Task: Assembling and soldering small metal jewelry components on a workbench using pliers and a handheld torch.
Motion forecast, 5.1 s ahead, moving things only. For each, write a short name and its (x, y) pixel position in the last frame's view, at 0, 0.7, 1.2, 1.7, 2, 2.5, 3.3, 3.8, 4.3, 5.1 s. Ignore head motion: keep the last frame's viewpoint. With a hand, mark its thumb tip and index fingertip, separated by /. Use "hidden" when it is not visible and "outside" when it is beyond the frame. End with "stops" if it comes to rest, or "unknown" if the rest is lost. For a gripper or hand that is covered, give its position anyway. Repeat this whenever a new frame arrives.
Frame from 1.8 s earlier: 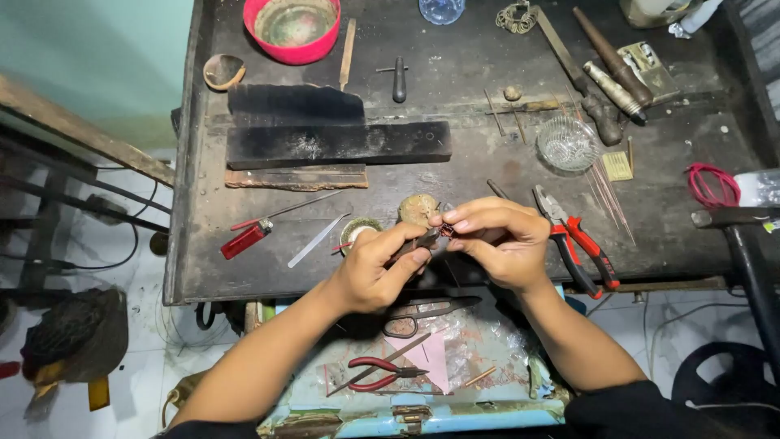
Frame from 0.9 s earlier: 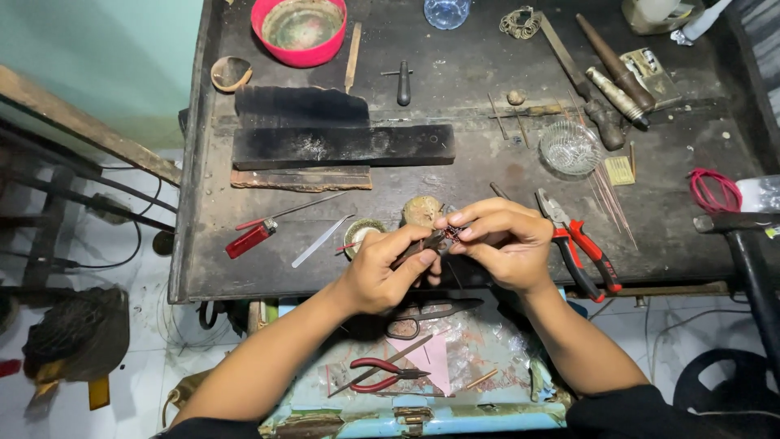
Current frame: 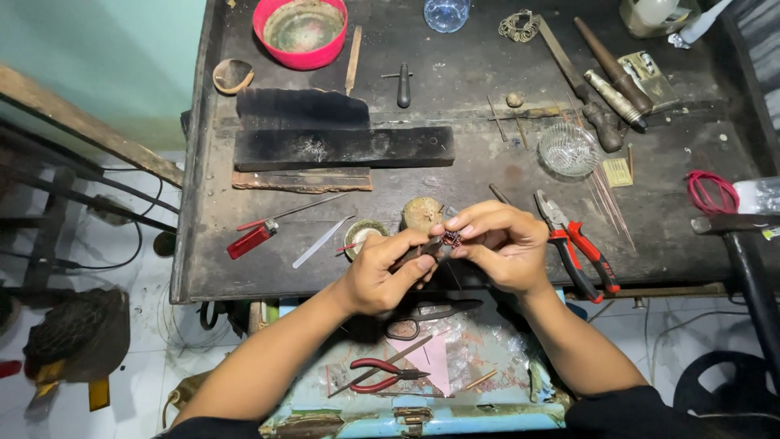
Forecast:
small dark-jawed pliers with brownish handles: (425, 250) (432, 258) (437, 264) (436, 267) (436, 266) (436, 266) (429, 264) (426, 257) stops
left hand: (430, 256)/(435, 264) (433, 269)/(446, 274) (430, 271)/(444, 279) (429, 275)/(444, 281) (431, 275)/(443, 282) (434, 276)/(442, 285) (439, 275)/(444, 282) (436, 268)/(445, 274) (432, 261)/(441, 267) (426, 259)/(433, 262)
right hand: (454, 250)/(466, 237) (459, 236)/(448, 225) (458, 238)/(443, 229) (458, 244)/(441, 234) (459, 243)/(442, 234) (457, 244)/(440, 234) (457, 243)/(440, 236) (464, 240)/(454, 226) (457, 250)/(464, 237) (459, 263)/(458, 242)

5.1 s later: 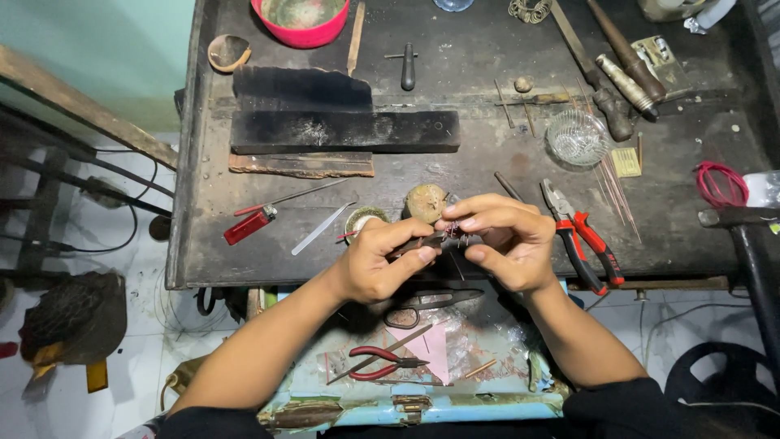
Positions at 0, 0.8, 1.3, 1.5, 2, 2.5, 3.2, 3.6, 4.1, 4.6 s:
small copper wire jewelry piece: (455, 233) (460, 219) (456, 227) (454, 230) (464, 216) (466, 194) (452, 215) (446, 214) stops
small dark-jawed pliers with brownish handles: (425, 243) (427, 235) (427, 239) (427, 240) (432, 233) (444, 230) (440, 243) stops
left hand: (430, 247)/(437, 251) (438, 247)/(448, 249) (435, 250)/(441, 258) (433, 246)/(439, 250) (438, 245)/(452, 245) (443, 252)/(454, 248) (442, 254)/(456, 255) (441, 253)/(455, 254) (437, 253)/(449, 256) (438, 249)/(449, 250)
right hand: (464, 252)/(464, 230) (466, 233)/(471, 216) (463, 236)/(463, 221) (460, 239)/(461, 224) (462, 229)/(476, 210) (456, 211)/(473, 198) (445, 222)/(470, 204) (445, 222)/(470, 205) (447, 223)/(468, 207) (444, 222)/(471, 198)

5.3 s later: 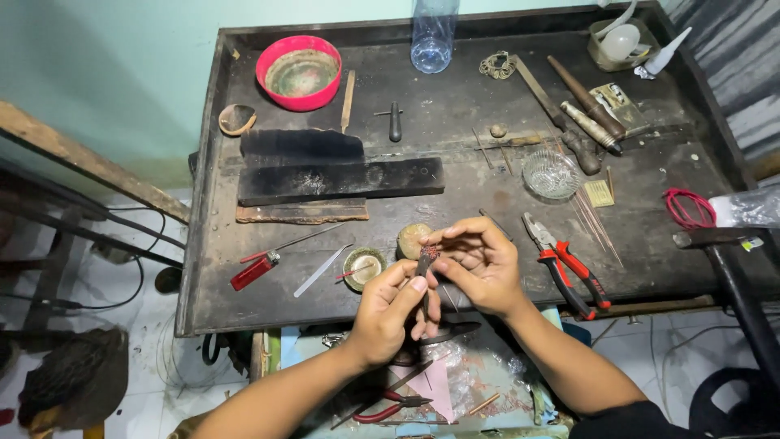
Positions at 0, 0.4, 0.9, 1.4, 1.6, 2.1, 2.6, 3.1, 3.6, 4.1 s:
small copper wire jewelry piece: (430, 251) (435, 251) (438, 243) (440, 240) (439, 242) (436, 248) (436, 245) (443, 244) (449, 234) (473, 208)
small dark-jawed pliers with brownish handles: (422, 268) (422, 267) (420, 262) (421, 260) (424, 262) (421, 267) (421, 264) (421, 265) (438, 339) (451, 399)
left hand: (423, 280)/(432, 286) (423, 277)/(430, 284) (422, 273)/(435, 275) (420, 271)/(438, 272) (423, 274)/(441, 275) (420, 276)/(437, 277) (419, 271)/(436, 276) (418, 277)/(436, 277) (445, 353)/(457, 348) (410, 353)/(411, 356)
right hand: (437, 264)/(448, 238) (437, 263)/(453, 240) (441, 254)/(459, 232) (443, 250)/(460, 230) (438, 253)/(455, 231) (435, 258)/(455, 242) (432, 257)/(453, 241) (448, 246)/(459, 221) (453, 247)/(458, 210) (474, 217)/(486, 196)

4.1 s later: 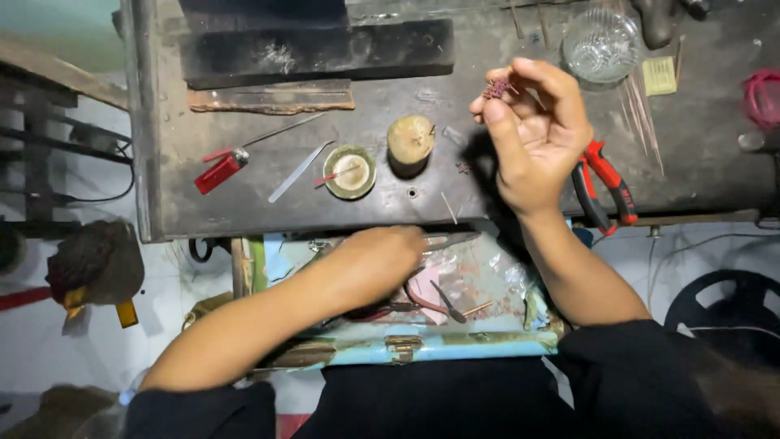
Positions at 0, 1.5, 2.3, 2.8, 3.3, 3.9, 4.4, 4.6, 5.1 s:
small copper wire jewelry piece: (496, 88) (505, 98) (500, 125) (493, 131) (488, 129) (483, 135) (483, 132) (484, 130) (514, 120)
dark metal scissors: (429, 244) (412, 217) (420, 210) (421, 204) (424, 202) (422, 204) (420, 204) (422, 202) (422, 211)
left hand: (405, 260)/(407, 262) (423, 250)/(421, 239) (416, 249)/(411, 230) (412, 243)/(411, 227) (401, 243)/(404, 234) (398, 239)/(394, 241) (400, 238)/(394, 240) (402, 238)/(407, 234) (413, 246)/(412, 234)
right hand: (496, 102)/(517, 68) (502, 119)/(524, 81) (501, 141)/(513, 112) (497, 148)/(499, 115) (483, 148)/(496, 109) (479, 151)/(488, 116) (477, 149)/(488, 111) (478, 147)/(489, 111) (498, 140)/(524, 110)

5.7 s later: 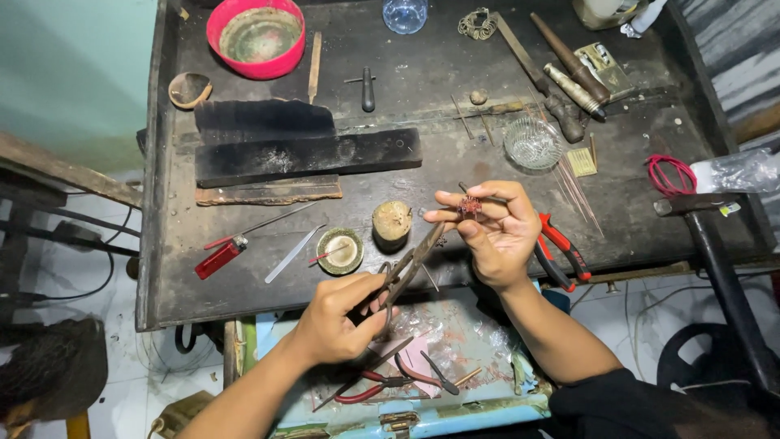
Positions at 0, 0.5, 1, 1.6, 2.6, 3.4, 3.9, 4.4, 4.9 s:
small copper wire jewelry piece: (470, 207) (457, 201) (450, 207) (447, 208) (446, 208) (453, 205) (448, 209) stops
right hand: (464, 224)/(475, 197) (457, 212)/(464, 190) (446, 222)/(454, 194) (443, 222)/(452, 199) (442, 222)/(451, 200) (455, 216)/(461, 196) (445, 224)/(455, 200) (445, 227)/(455, 202) (437, 227)/(449, 203)

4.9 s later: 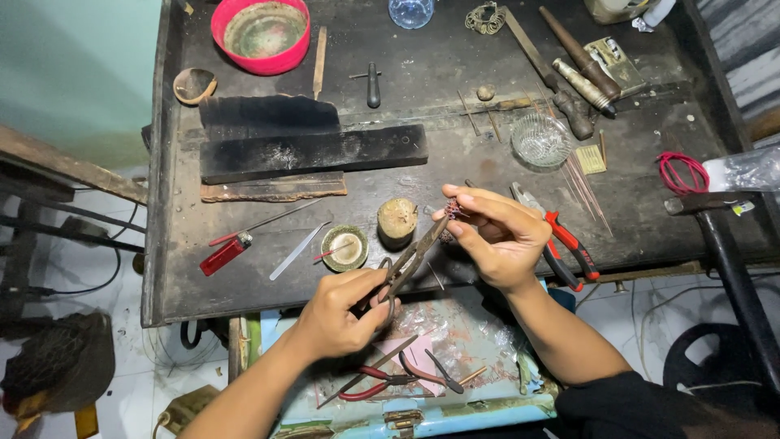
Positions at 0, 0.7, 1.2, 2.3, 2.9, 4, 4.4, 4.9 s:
right hand: (444, 225)/(457, 200) (454, 221)/(464, 193) (455, 220)/(464, 192) (458, 226)/(473, 209) (475, 220)/(477, 206) (455, 225)/(461, 213) (444, 227)/(452, 217) (447, 228)/(454, 218)

